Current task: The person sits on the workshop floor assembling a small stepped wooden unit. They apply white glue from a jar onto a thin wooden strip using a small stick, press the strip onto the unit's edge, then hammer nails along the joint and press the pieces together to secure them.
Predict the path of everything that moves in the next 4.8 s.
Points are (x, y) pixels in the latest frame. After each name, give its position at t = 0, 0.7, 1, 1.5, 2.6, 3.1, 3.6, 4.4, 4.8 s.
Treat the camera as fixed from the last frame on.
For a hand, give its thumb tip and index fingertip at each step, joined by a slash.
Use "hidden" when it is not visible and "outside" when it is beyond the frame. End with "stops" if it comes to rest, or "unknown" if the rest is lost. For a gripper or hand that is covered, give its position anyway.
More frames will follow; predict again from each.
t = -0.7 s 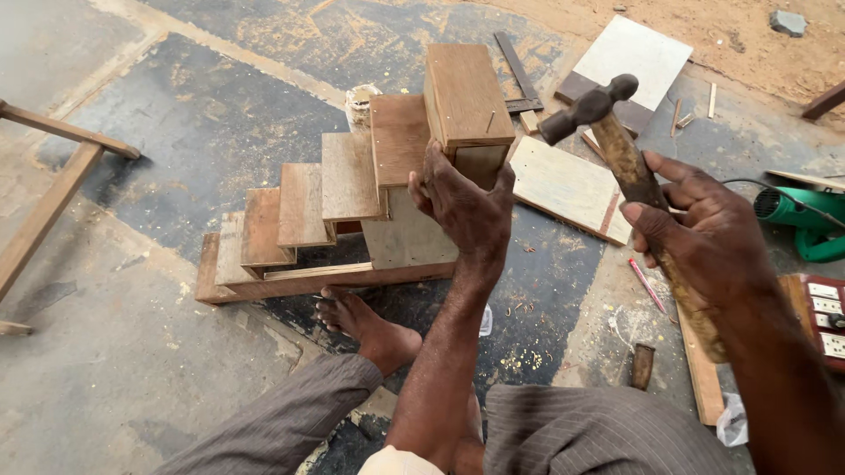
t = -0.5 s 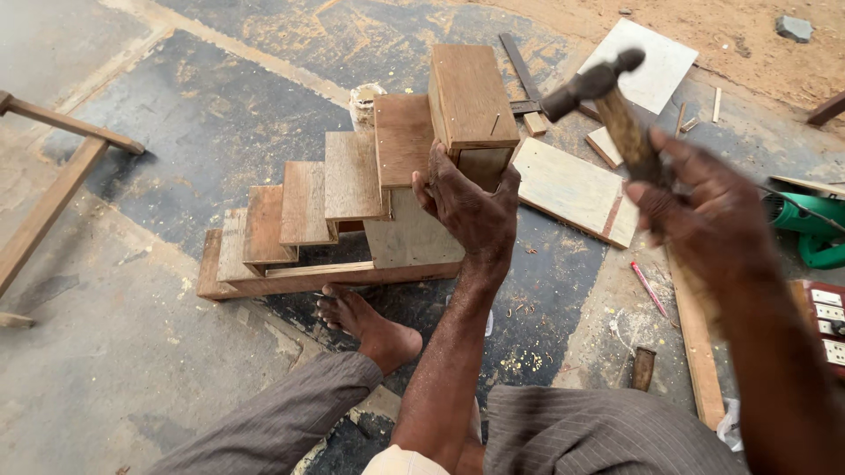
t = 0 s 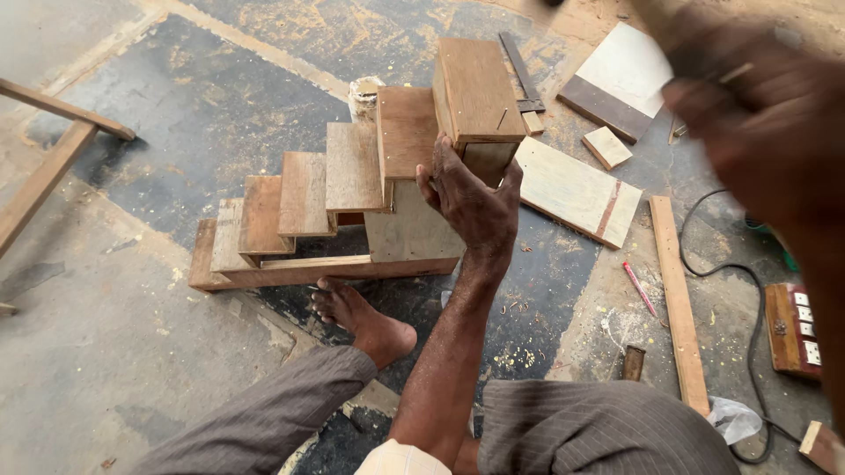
ball-peen hammer with wooden handle: (660, 24) (716, 39) (687, 58) (616, 124) (600, 309) (551, 325) stops
stepped wooden unit: (379, 191) (379, 192) (379, 191) (380, 192) (382, 192) (382, 192) (383, 208) stops
left hand: (511, 161)/(444, 139) (513, 162)/(443, 138) (513, 160)/(445, 137) (511, 160)/(442, 135) (284, 249)/(246, 241) (268, 257)/(233, 277) (212, 283)/(239, 297) (375, 269)/(365, 252) (364, 269)/(363, 251)
right hand: (642, 100)/(638, 85) (645, 126)/(649, 78) (650, 138)/(631, 116) (607, 154)/(607, 106) (602, 310)/(602, 297) (506, 285)/(517, 247) (455, 265)/(458, 254) stops

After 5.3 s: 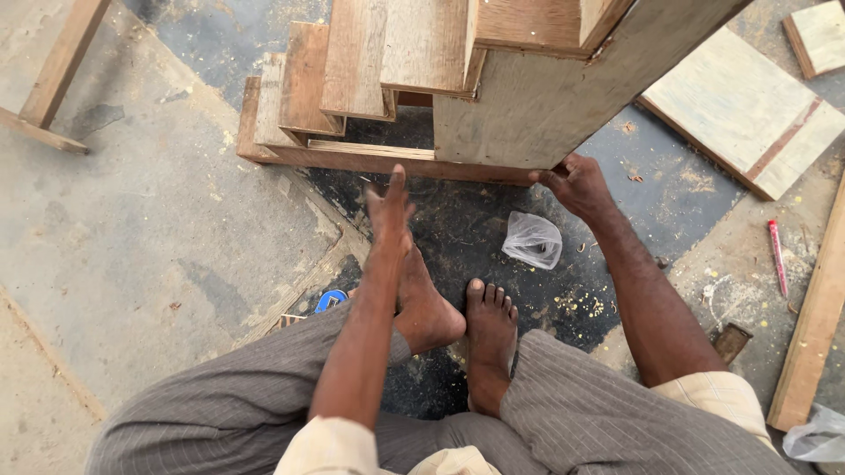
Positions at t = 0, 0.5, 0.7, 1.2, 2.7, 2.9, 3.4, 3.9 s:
stepped wooden unit: (459, 90) (460, 94) (462, 101) (476, 154) (387, 144) (389, 143) (398, 123) (380, 106)
left hand: (402, 170)/(374, 182) (431, 131)/(432, 145) (441, 133)/(450, 130) (458, 163)/(477, 162) (283, 168)/(306, 192) (314, 166)/(292, 179) (467, 138)/(422, 85) (451, 139)/(426, 95)
right hand: (531, 176)/(539, 167) (533, 173)/(537, 162) (540, 180)/(547, 172) (560, 207)/(571, 188) (486, 161)/(484, 154) (489, 156)/(484, 149) (488, 164)/(506, 112) (501, 168)/(502, 139)

